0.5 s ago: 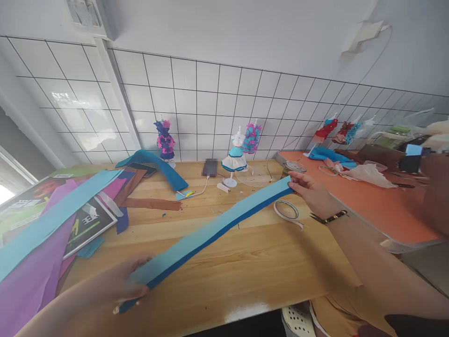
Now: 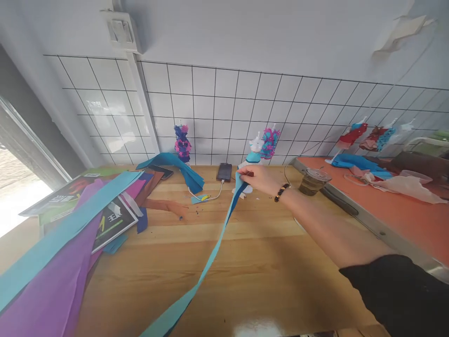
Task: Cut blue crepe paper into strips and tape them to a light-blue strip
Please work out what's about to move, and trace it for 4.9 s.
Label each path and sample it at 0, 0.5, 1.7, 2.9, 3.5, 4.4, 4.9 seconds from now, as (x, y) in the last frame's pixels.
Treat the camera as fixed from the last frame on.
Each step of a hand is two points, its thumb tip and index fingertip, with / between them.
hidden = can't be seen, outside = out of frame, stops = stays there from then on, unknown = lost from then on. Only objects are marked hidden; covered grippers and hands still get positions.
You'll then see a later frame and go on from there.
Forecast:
light-blue paper strip with dark-blue edge: (213, 256) (206, 222) (230, 235) (209, 199) (207, 200) (207, 193) (206, 193)
black and yellow thread snips: (364, 244) (364, 244) (364, 244) (354, 237) (340, 231) (237, 220) (231, 227)
right hand: (242, 178)/(236, 175) (206, 150)/(205, 140) (211, 175)/(208, 176) (365, 252)/(353, 239) (343, 235)/(334, 230) (222, 224)/(227, 233) (232, 227)/(233, 235)

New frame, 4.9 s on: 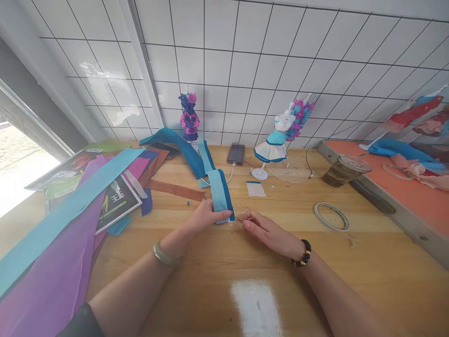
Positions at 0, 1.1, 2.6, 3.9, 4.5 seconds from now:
light-blue paper strip with dark-blue edge: (216, 179) (220, 190) (206, 180) stops
black and yellow thread snips: (245, 222) (243, 237) (244, 213) (245, 215) (256, 210)
left hand: (232, 213)/(229, 216) (236, 229)/(228, 233) (227, 205)/(232, 203) (226, 205)/(231, 205) (230, 207)/(234, 205)
right hand: (246, 221)/(245, 227) (237, 237)/(249, 248) (248, 213)/(241, 205) (245, 218)/(240, 205) (245, 212)/(246, 201)

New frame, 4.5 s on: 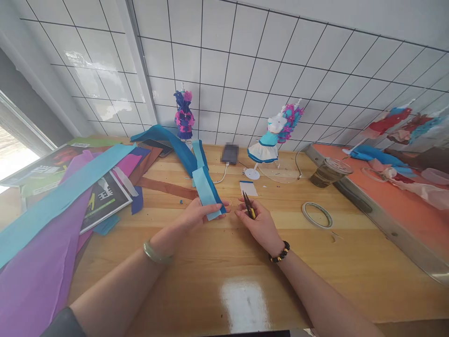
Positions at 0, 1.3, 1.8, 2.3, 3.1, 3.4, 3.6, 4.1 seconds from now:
light-blue paper strip with dark-blue edge: (201, 178) (207, 177) (213, 173) (215, 173) (218, 173) (217, 176) (215, 177) (213, 182)
black and yellow thread snips: (249, 206) (276, 193) (278, 192) (283, 191) (285, 193) (260, 199) (249, 206) (245, 214)
left hand: (223, 205)/(227, 203) (223, 210)/(228, 209) (223, 206)/(227, 210) (221, 203)/(226, 205) (219, 200)/(226, 202) (223, 206)/(228, 206) (228, 212)/(230, 211) (228, 208)/(229, 203)
right hand: (238, 210)/(239, 200) (265, 195)/(271, 184) (274, 197)/(276, 186) (279, 195)/(283, 183) (279, 198)/(283, 184) (252, 199)/(250, 200) (237, 209)/(240, 209) (233, 221)/(236, 216)

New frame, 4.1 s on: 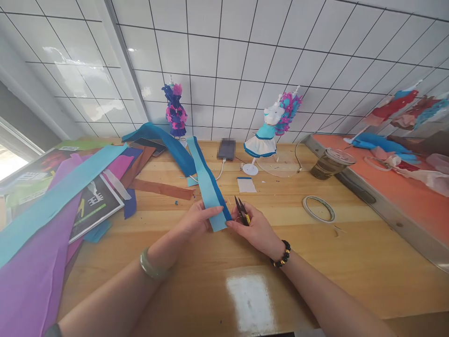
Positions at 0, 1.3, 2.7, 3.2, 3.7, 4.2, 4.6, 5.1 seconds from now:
light-blue paper strip with dark-blue edge: (207, 182) (196, 182) (199, 182) (199, 182) (200, 182) (199, 182) (200, 183) (203, 185)
black and yellow thread snips: (243, 213) (239, 231) stops
left hand: (223, 209)/(225, 202) (218, 204)/(217, 193) (222, 208)/(222, 199) (222, 208)/(222, 199) (223, 209)/(223, 199) (221, 207)/(221, 195) (223, 209)/(223, 197) (227, 212)/(226, 200)
right hand: (229, 221)/(233, 216) (232, 213)/(227, 223) (231, 213)/(231, 226) (231, 213)/(233, 227) stops

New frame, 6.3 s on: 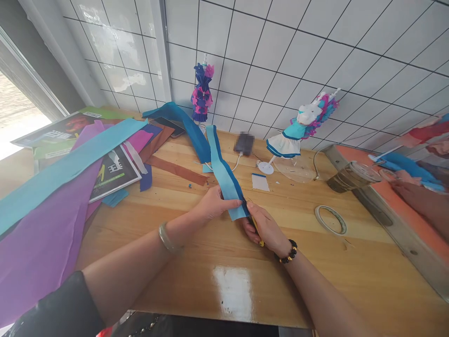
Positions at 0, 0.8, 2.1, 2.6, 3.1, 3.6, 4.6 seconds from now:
left hand: (244, 202)/(243, 195) (244, 203)/(243, 194) (244, 196)/(243, 196) (239, 194)/(236, 187) (241, 195)/(236, 189) (246, 198)/(240, 192) (245, 199)/(241, 194)
right hand: (248, 203)/(250, 224) (248, 202)/(251, 223) (249, 202)/(248, 215) stops

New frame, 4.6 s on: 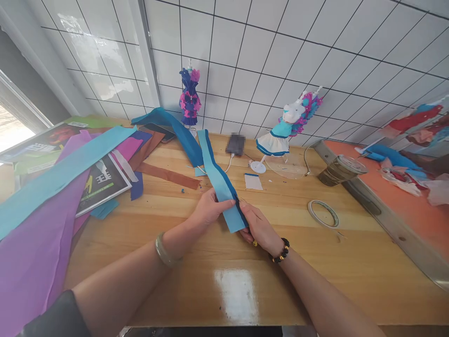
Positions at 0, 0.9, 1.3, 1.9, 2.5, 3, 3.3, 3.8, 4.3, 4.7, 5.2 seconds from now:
light-blue paper strip with dark-blue edge: (219, 180) (218, 179) (217, 179) (221, 183) (214, 179) (210, 176) (213, 178) (215, 178) (218, 179) (214, 178) (217, 181)
black and yellow thread snips: (246, 224) (247, 224) (246, 225) (248, 227) (246, 224) (260, 207) (248, 224) (247, 227) (244, 224) (244, 223) (245, 228)
left hand: (237, 201)/(233, 195) (237, 201)/(235, 194) (233, 195)/(229, 190) (238, 200)/(233, 194) (227, 192)/(223, 187) (223, 189)/(219, 184) (227, 194)/(222, 187) (229, 194)/(225, 188) (231, 196)/(227, 190) (229, 193)/(225, 187) (233, 198)/(228, 191)
right hand: (241, 203)/(241, 220) (241, 202)/(241, 216) (238, 204)/(240, 218) (241, 203)/(236, 216) (240, 203)/(238, 219) (261, 193)/(248, 196) (242, 208)/(243, 226) (241, 208)/(241, 224) (239, 206)/(235, 218) stops

